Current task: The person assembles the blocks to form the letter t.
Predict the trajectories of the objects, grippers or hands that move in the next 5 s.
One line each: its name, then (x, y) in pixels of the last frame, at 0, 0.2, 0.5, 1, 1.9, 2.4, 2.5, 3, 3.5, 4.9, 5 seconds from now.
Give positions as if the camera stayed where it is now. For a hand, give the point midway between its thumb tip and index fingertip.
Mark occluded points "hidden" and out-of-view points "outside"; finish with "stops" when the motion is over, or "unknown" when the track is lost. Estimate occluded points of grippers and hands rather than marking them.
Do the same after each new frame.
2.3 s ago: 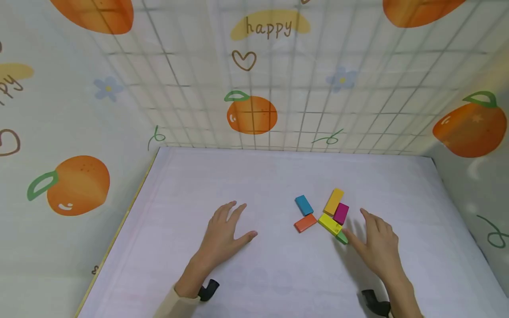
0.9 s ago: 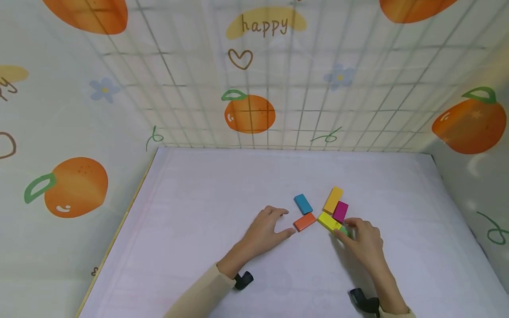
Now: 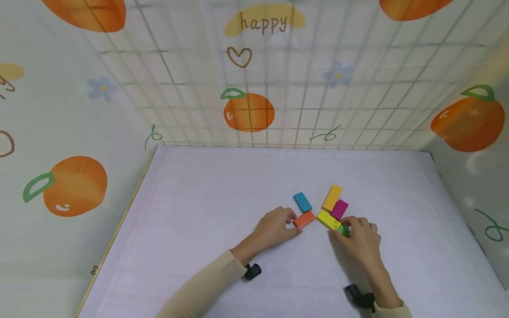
red-orange block: (304, 220) (304, 219) (304, 219) (304, 219) (286, 218) (270, 212) (266, 211) (251, 206) (244, 203) stops
bright yellow block: (328, 220) (328, 220) (328, 220) (328, 220) (325, 219) (316, 215) (313, 214) (302, 208) (292, 205) (267, 203) (265, 203)
left hand: (297, 225) (297, 225) (297, 225) (296, 225) (278, 218) (261, 213) (257, 212) (243, 207) (236, 202) stops
right hand: (335, 228) (334, 228) (334, 227) (333, 227) (331, 223) (321, 218) (318, 217) (307, 211) (297, 207) (271, 204) (270, 204)

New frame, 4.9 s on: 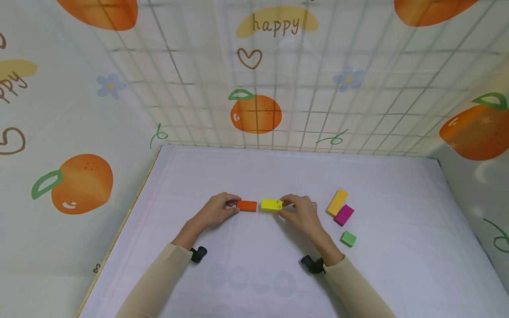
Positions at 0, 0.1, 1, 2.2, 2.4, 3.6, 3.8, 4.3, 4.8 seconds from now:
right hand: (277, 206) (275, 207) (271, 208) (271, 208) (271, 208) (304, 205) stops

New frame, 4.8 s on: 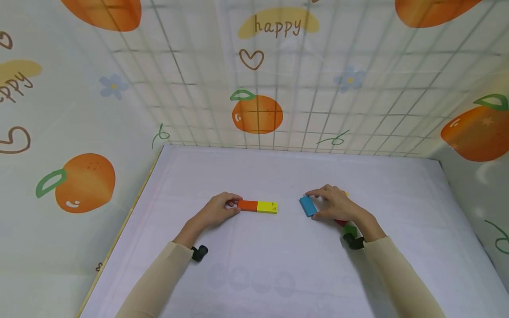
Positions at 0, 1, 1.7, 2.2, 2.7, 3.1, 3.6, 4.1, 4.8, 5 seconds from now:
blue block: (309, 206) (307, 205) (303, 203) (296, 200) (289, 195) (281, 193) (270, 190) (262, 192) stops
right hand: (308, 205) (307, 205) (302, 202) (294, 199) (287, 195) (280, 194) (269, 191) (261, 191) stops

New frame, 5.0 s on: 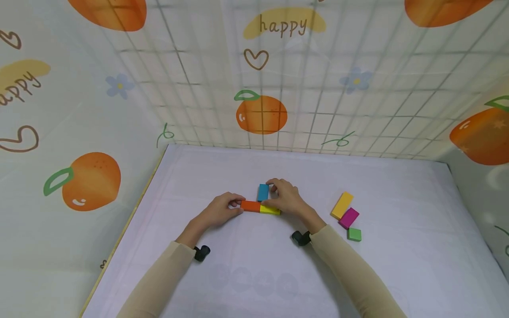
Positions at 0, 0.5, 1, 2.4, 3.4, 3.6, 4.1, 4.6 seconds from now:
right hand: (262, 193) (262, 194) (262, 194) (302, 194) (336, 201) (340, 201) stops

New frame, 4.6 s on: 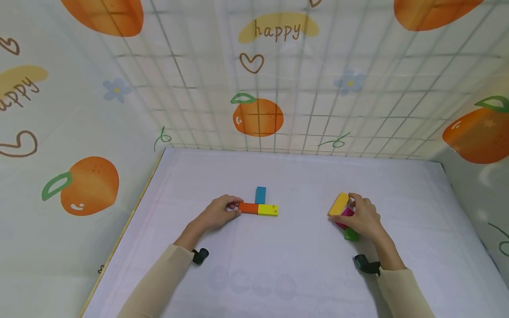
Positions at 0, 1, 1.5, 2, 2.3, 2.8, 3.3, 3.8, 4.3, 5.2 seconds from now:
long amber block: (339, 205) (337, 204) (326, 206) (311, 210) (302, 212) (287, 215) (273, 219) (262, 224) (258, 228) (256, 229)
right hand: (338, 205) (336, 204) (325, 208) (310, 212) (301, 214) (286, 216) (271, 220) (261, 224) (257, 228) (255, 230)

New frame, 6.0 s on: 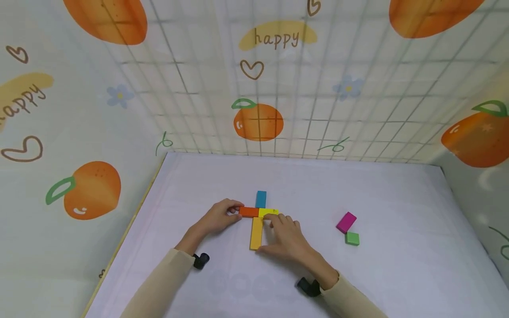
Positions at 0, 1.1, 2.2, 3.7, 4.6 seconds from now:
small green block: (352, 238) (352, 238) (352, 238) (351, 239) (323, 243)
right hand: (260, 233) (318, 232) (349, 234) (348, 239) (321, 244)

